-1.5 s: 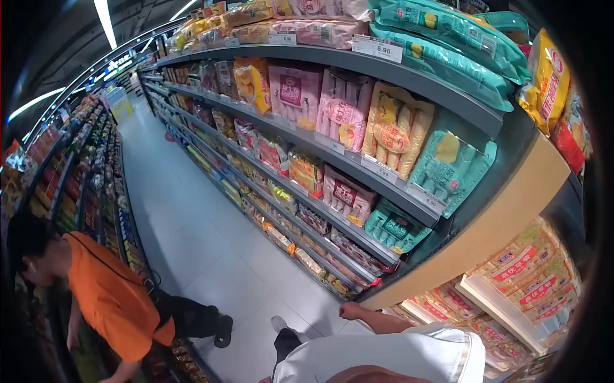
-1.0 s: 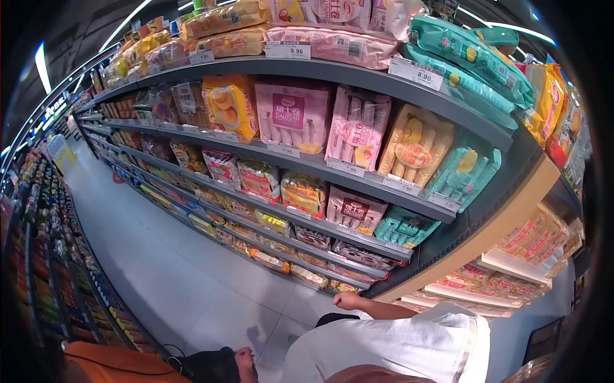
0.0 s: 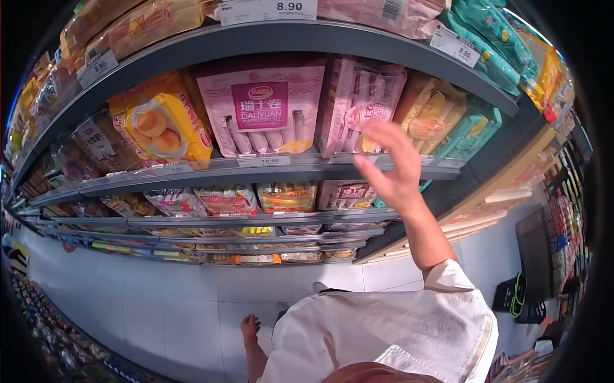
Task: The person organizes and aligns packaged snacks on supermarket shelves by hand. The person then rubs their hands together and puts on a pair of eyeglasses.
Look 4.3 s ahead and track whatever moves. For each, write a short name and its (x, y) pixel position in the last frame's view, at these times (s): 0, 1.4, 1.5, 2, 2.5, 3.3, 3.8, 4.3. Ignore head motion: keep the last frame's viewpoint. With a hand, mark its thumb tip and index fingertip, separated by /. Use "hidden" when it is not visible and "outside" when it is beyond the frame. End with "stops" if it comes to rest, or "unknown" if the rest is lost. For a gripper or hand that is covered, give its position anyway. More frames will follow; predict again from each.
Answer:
yellow Swiss roll bag: (431, 117) (431, 117) (431, 117) (431, 117) (418, 119) (416, 116) (422, 122) (422, 122)
left hand: (252, 314)/(252, 315) (246, 301)/(246, 302) (246, 301)/(247, 302) (247, 298)/(249, 301) (253, 293)/(253, 294) (255, 296)/(253, 299) (255, 291)/(255, 294) (256, 288)/(255, 286)
right hand: (355, 159)/(364, 130) (361, 114)/(370, 84) (364, 124)/(373, 96) (422, 146)/(441, 127) (433, 125)/(450, 104) (430, 123)/(445, 105) (478, 133)/(498, 112) (468, 142)/(486, 117)

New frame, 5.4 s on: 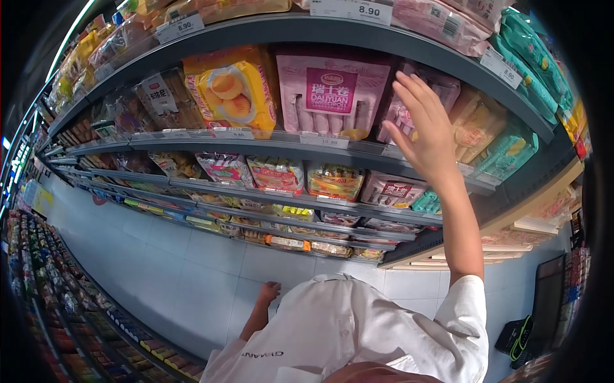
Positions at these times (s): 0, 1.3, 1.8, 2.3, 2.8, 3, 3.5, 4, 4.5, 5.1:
left hand: (280, 283)/(279, 284) (261, 291)/(262, 292) (253, 288)/(255, 289) (262, 288)/(262, 287) (269, 292)/(267, 291) (270, 290)/(269, 288) (282, 287)/(279, 287) (257, 301)/(256, 301) (212, 311)/(214, 311) (196, 299)/(198, 300)
right hand: (393, 121)/(398, 85) (295, 222)/(295, 203) (346, 279)/(352, 270) (355, 263)/(359, 251) (367, 251)/(368, 241) (396, 235)/(397, 228) (351, 259)/(347, 248) (314, 236)/(315, 225) (294, 217)/(303, 212) (237, 247)/(241, 243)

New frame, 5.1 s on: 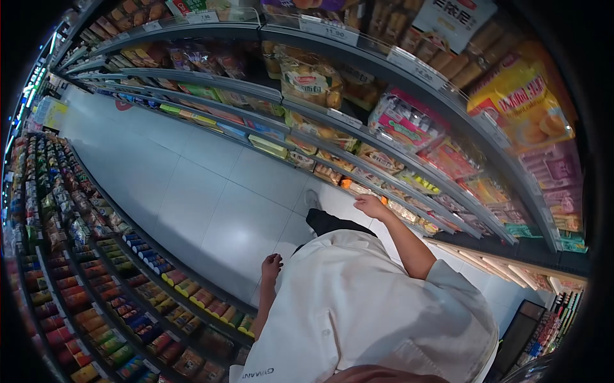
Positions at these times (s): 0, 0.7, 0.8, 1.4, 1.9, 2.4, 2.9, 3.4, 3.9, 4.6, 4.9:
purple-label dorayaki pack: (233, 65) (233, 65) (233, 65) (235, 55) (235, 57) (244, 61) (238, 61) (237, 59) (246, 58) (227, 53) (245, 53)
left hand: (278, 255)/(278, 254) (236, 199)/(237, 202) (231, 194)/(232, 197) (176, 199)/(179, 201) (174, 190)/(177, 191) (176, 185)/(179, 186) (173, 124)/(174, 121) (189, 61)/(190, 51) (180, 54)/(180, 51) stops
right hand: (354, 206)/(355, 199) (292, 96)/(293, 78) (287, 92)/(292, 74) (211, 63)/(229, 43) (215, 69)/(229, 49) (236, 67)/(251, 52) (237, 64)/(247, 49) (232, 61)/(247, 52) (247, 61)/(256, 52) (237, 47)/(248, 37) (254, 30)/(272, 19)

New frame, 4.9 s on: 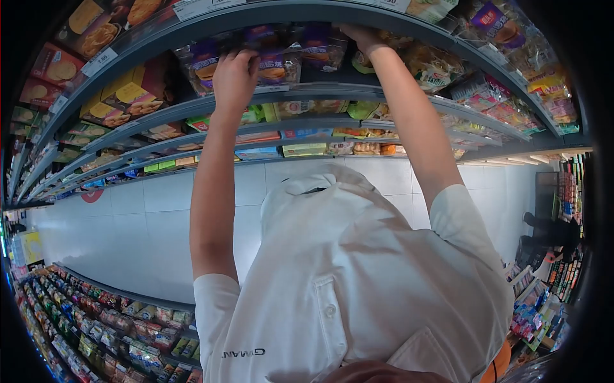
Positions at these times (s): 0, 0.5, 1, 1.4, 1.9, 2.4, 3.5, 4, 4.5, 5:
purple-label dorayaki pack: (321, 48) (320, 49) (322, 46) (322, 46) (310, 44) (310, 44) (310, 44) (310, 44) hidden hidden
purple-label dorayaki pack: (201, 66) (201, 66) (201, 66) (201, 66) (197, 65) (213, 68) (201, 66) (201, 69) (219, 67) (217, 73)
left hand: (257, 59)/(255, 55) (258, 58)/(256, 54) (259, 56)/(258, 52) (264, 58)/(262, 53) (242, 62)/(232, 46) (194, 81)/(177, 70) (252, 60)/(251, 44) (252, 57)/(253, 46) (190, 60)/(185, 53) (186, 75)/(186, 73)
right hand: (332, 18)/(345, 5) (327, 16)/outside (335, 46)/(328, 28) (333, 45)/(330, 27) (312, 61)/(306, 33) (294, 58)/(289, 45) (279, 19)/(281, 4) (282, 19)/(283, 5) (230, 28)/(230, 13) (218, 35)/(218, 21)

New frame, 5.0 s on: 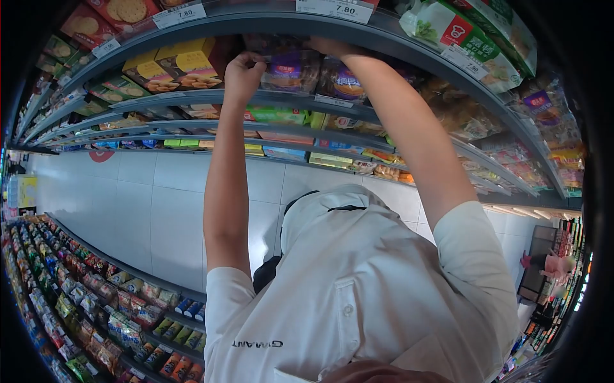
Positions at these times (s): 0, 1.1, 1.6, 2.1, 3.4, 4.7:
left hand: (263, 63)/(262, 61) (261, 71)/(260, 69) (262, 73)/(260, 70) (262, 73)/(261, 72) (261, 69)/(261, 67) (255, 44)/(250, 39)

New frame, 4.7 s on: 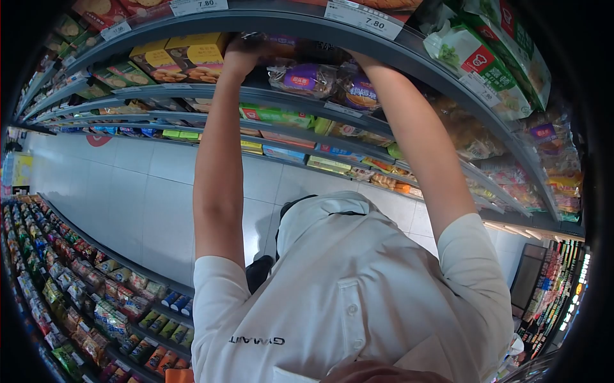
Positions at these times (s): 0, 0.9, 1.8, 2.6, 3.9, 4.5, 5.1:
left hand: (271, 43)/(266, 37) (267, 39)/(263, 34) (286, 66)/(280, 63) (284, 76)/(278, 71) (281, 71)/(277, 62) (279, 83)/(269, 66) (279, 82)/(268, 63)
right hand: (320, 32)/(327, 16) (343, 44)/(348, 26) (330, 44)/(333, 24) (325, 45)/(327, 24) (322, 41)/(324, 20) (312, 59)/(310, 33) (296, 53)/(305, 31)

